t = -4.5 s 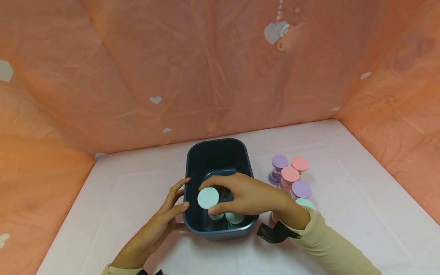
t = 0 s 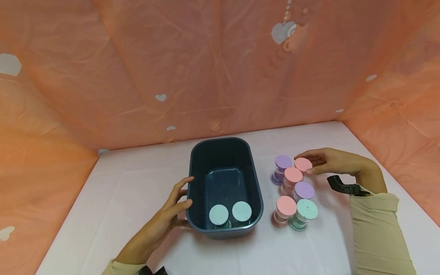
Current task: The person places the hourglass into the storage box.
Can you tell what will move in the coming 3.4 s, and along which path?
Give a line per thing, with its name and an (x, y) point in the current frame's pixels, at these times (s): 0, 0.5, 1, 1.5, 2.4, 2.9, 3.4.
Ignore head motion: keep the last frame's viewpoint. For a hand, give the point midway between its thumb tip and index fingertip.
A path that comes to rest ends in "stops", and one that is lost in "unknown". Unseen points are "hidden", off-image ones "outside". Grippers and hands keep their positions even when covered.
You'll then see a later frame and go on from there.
pink hourglass: (302, 168) (301, 169) (301, 168) (300, 167) (303, 160) (306, 153) (307, 147)
right hand: (298, 167) (297, 172) (297, 172) (296, 169) (299, 156) (306, 146) (312, 139)

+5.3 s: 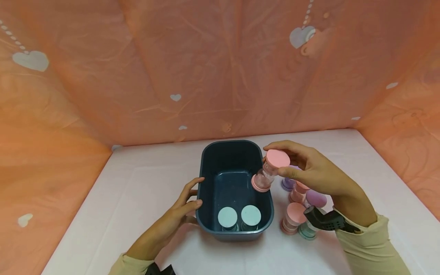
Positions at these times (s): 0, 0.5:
pink hourglass: (269, 170) (254, 177)
right hand: (269, 161) (251, 171)

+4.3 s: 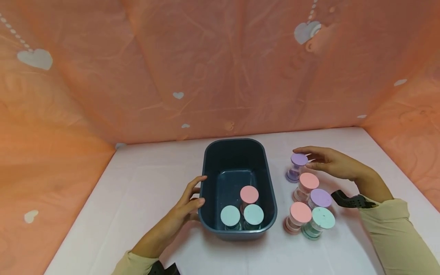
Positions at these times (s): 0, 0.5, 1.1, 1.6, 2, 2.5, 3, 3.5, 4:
purple hourglass: (296, 168) (293, 169) (298, 166) (302, 166) (303, 166) (303, 164) (308, 154) (312, 150) (316, 154)
right hand: (297, 161) (292, 165) (297, 161) (298, 161) (298, 162) (300, 159) (305, 148) (312, 145) (314, 149)

